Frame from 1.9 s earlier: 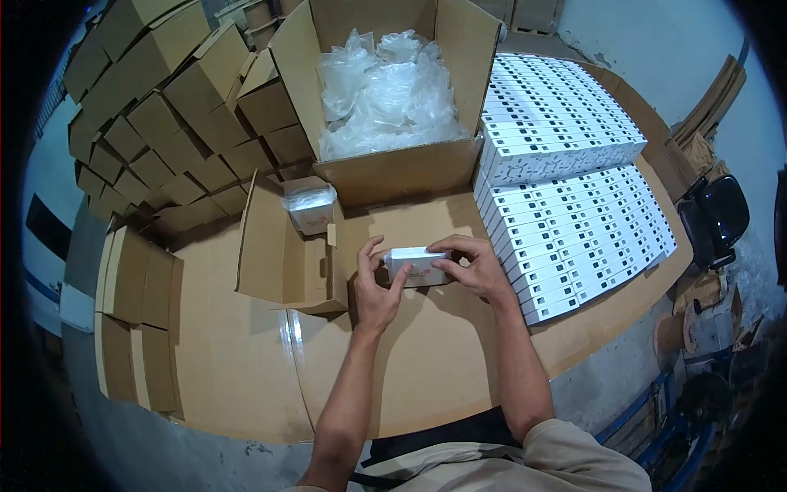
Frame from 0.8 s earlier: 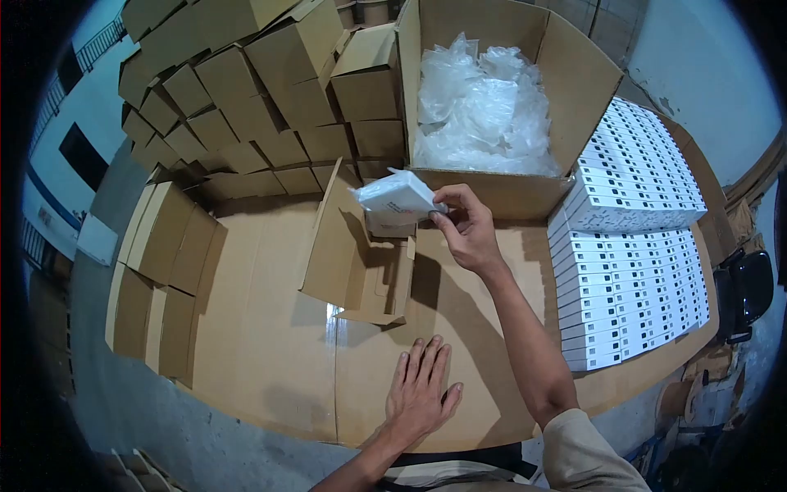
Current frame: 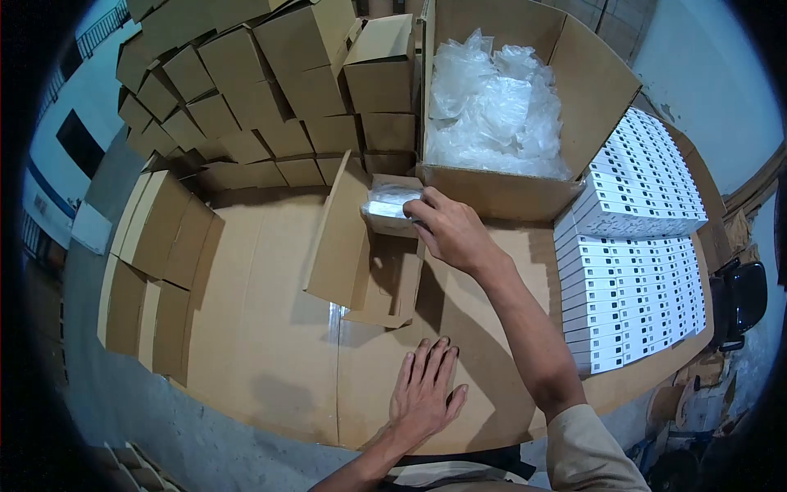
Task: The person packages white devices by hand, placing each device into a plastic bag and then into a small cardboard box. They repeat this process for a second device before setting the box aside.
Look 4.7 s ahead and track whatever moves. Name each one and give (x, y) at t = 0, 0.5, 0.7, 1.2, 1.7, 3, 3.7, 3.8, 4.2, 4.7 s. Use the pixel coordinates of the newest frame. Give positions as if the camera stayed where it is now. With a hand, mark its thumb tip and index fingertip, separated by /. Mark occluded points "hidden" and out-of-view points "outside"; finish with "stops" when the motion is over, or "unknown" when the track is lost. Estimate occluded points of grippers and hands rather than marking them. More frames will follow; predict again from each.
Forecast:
white square device with logo: hidden hidden hidden hidden hidden (691, 340) (695, 365) (697, 362) (675, 309) (569, 246)
left hand: (463, 389)/(451, 351) (463, 388)/(452, 351) (464, 388)/(453, 351) (468, 381)/(457, 342) (489, 310)/(484, 274) (499, 268)/(488, 238) (494, 267)/(485, 240) (495, 267)/(486, 240) (493, 274)/(488, 245) (495, 263)/(488, 242)
right hand: (421, 225)/(411, 211) (413, 225)/(413, 213) (409, 225)/(415, 216) (427, 239)/(428, 206) (571, 302)/(591, 265) (692, 348)/(703, 334) (691, 374)/(700, 367) (693, 370)/(704, 363) (671, 321)/(683, 307) (572, 261)/(584, 239)

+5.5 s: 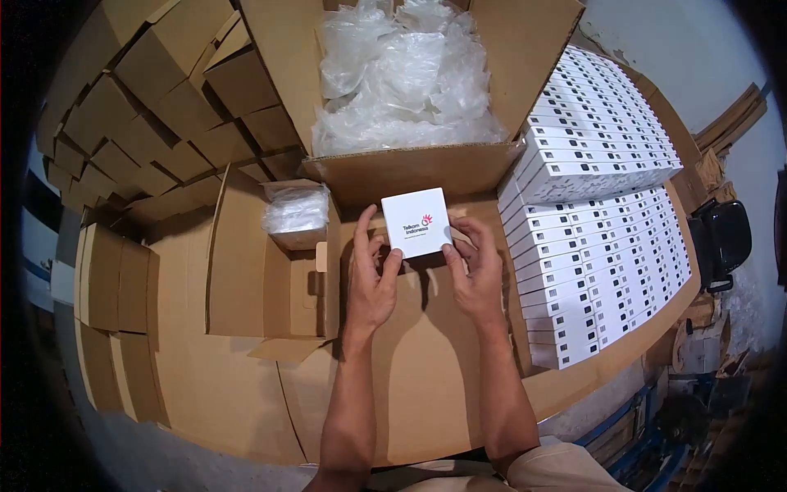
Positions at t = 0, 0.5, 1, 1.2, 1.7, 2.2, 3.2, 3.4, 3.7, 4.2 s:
white square device with logo: (416, 223) (423, 235) stops
clear plastic bag: hidden hidden hidden hidden hidden hidden (444, 250) (435, 294) (433, 303) (415, 274)
left hand: (395, 247)/(378, 209) (399, 252)/(393, 230) (399, 258)/(392, 234) (400, 258)/(386, 222) (414, 144)/(406, 122) (402, 39)/(401, 36) (424, 250)/(422, 247) (429, 290)/(428, 289) (426, 284)/(424, 282) (405, 298)/(403, 269)
right hand: (449, 246)/(455, 219) (449, 250)/(458, 221) (449, 254)/(455, 224) (459, 257)/(461, 220) (470, 259)/(469, 233) (471, 263)/(469, 243) (479, 261)/(478, 250) (479, 263)/(475, 253) (460, 304)/(450, 278) (444, 285)/(453, 278)

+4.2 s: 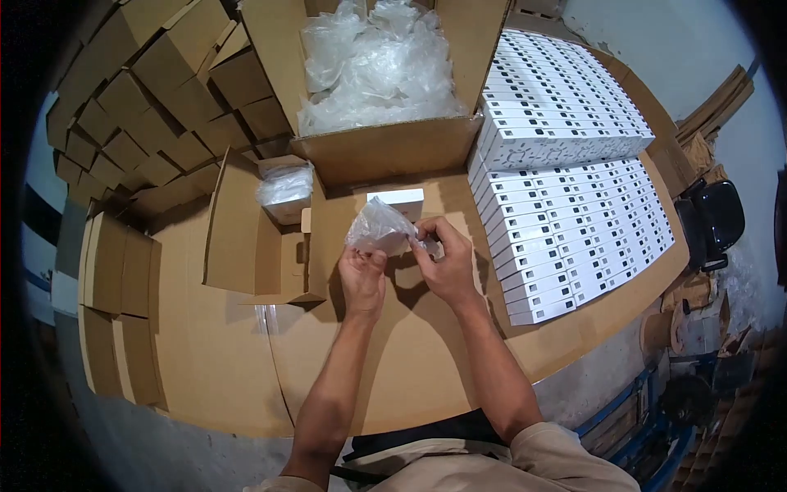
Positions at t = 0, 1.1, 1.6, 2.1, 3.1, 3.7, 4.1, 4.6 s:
clear plastic bag: (386, 230) (404, 249) (402, 257) (403, 264) (424, 238) (397, 246) (400, 251) (398, 254)
left hand: (376, 248)/(376, 228) (366, 230)/(369, 227) (366, 235)/(367, 230) (359, 235)/(365, 237) (366, 245)/(361, 232) (396, 252)/(386, 238) (401, 254)/(395, 243) (395, 249)/(388, 236)
right hand: (414, 241)/(421, 233) (441, 218)/(436, 227) (438, 220)/(435, 231) (434, 227)/(434, 236) (464, 217)/(460, 227) (427, 231)/(438, 211) (414, 238)/(420, 216) (415, 243)/(417, 235)

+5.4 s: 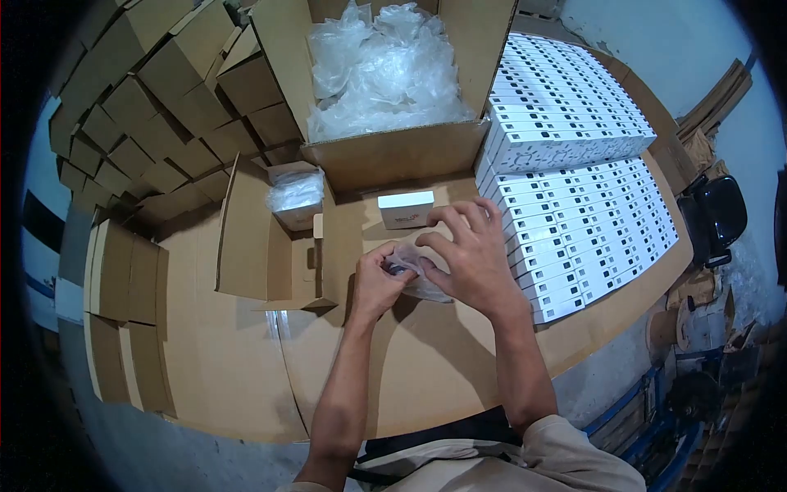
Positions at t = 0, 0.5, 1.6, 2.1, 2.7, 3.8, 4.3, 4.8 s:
white square device with logo: (406, 209) (406, 209) (406, 209) (406, 209) (412, 203) (425, 199) (427, 211) (418, 219)
clear plastic bag: (418, 273) (414, 258) (411, 263) (413, 253) (412, 250) (412, 254) (413, 258) (417, 258)
left hand: (415, 269)/(412, 253) (417, 263)/(410, 253) (427, 275)/(416, 269) (416, 262)/(407, 254) (413, 261)/(403, 250) (413, 259)/(403, 248) (412, 264)/(401, 248) (415, 256)/(405, 240)
right hand: (429, 258)/(431, 244) (435, 251)/(442, 241) (414, 251)/(410, 241) (450, 209)/(448, 187) (434, 212)/(437, 192) (458, 206)/(466, 196) (460, 208)/(466, 196) (448, 209)/(453, 199)

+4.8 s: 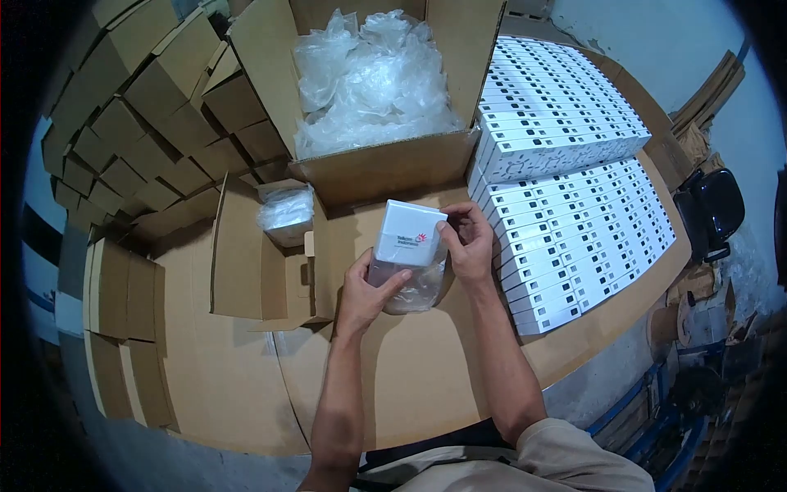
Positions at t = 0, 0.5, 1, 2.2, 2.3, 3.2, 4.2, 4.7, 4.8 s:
white square device with logo: (408, 234) (394, 235) (393, 246) (403, 264) (403, 265) (401, 252) stops
clear plastic bag: (409, 273) (400, 267) (399, 269) (403, 263) (403, 264) (401, 249) stops
left hand: (407, 271)/(397, 254) (375, 249)/(380, 244) (357, 245)/(375, 241) (373, 250)/(379, 244) (370, 248)/(375, 242) (358, 239)/(368, 231) (377, 242)/(373, 247) (376, 238)/(364, 237) (376, 238)/(364, 236)
right hand: (439, 223)/(444, 212) (414, 252)/(418, 206) (412, 255)/(413, 218) (424, 235)/(421, 229) (424, 237)/(420, 230) (412, 257)/(411, 224) (422, 245)/(427, 247) (420, 257)/(413, 235) (418, 265)/(409, 248)

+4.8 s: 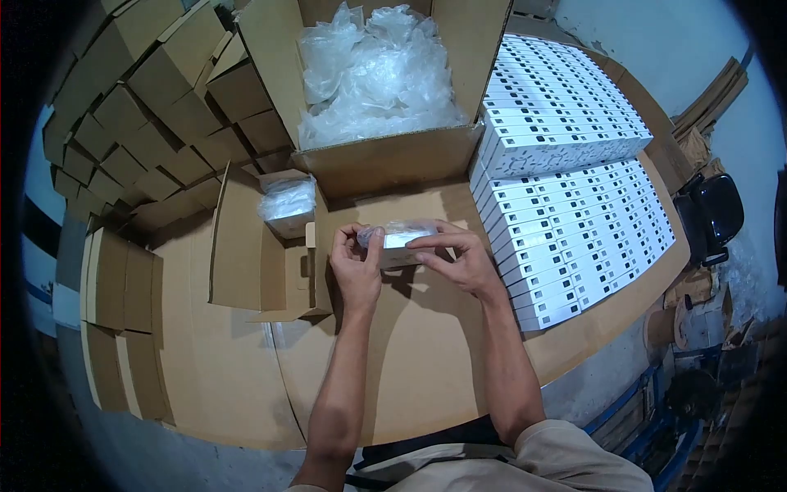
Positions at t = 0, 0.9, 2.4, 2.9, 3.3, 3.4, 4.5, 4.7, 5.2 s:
white square device with logo: (403, 247) (403, 246) (404, 240) (332, 194) (285, 198) (284, 201) (284, 224) stops
clear plastic bag: (401, 244) (400, 244) (401, 239) (330, 191) (281, 197) (280, 200) (282, 222) stops
left hand: (378, 231)/(366, 229) (377, 235)/(358, 226) (390, 271)/(354, 236) (395, 358)/(380, 324) (395, 357)/(380, 325) (395, 357)/(380, 325) (394, 357)/(380, 325) (394, 356)/(382, 325) (399, 333)/(384, 301)
right hand: (420, 258)/(411, 240) (419, 251)/(416, 231) (427, 243)/(428, 218) (367, 213)/(367, 188) (319, 207)/(315, 186) (320, 208)/(314, 187) (303, 225)/(301, 219) (302, 227)/(307, 223) (324, 241)/(318, 207)

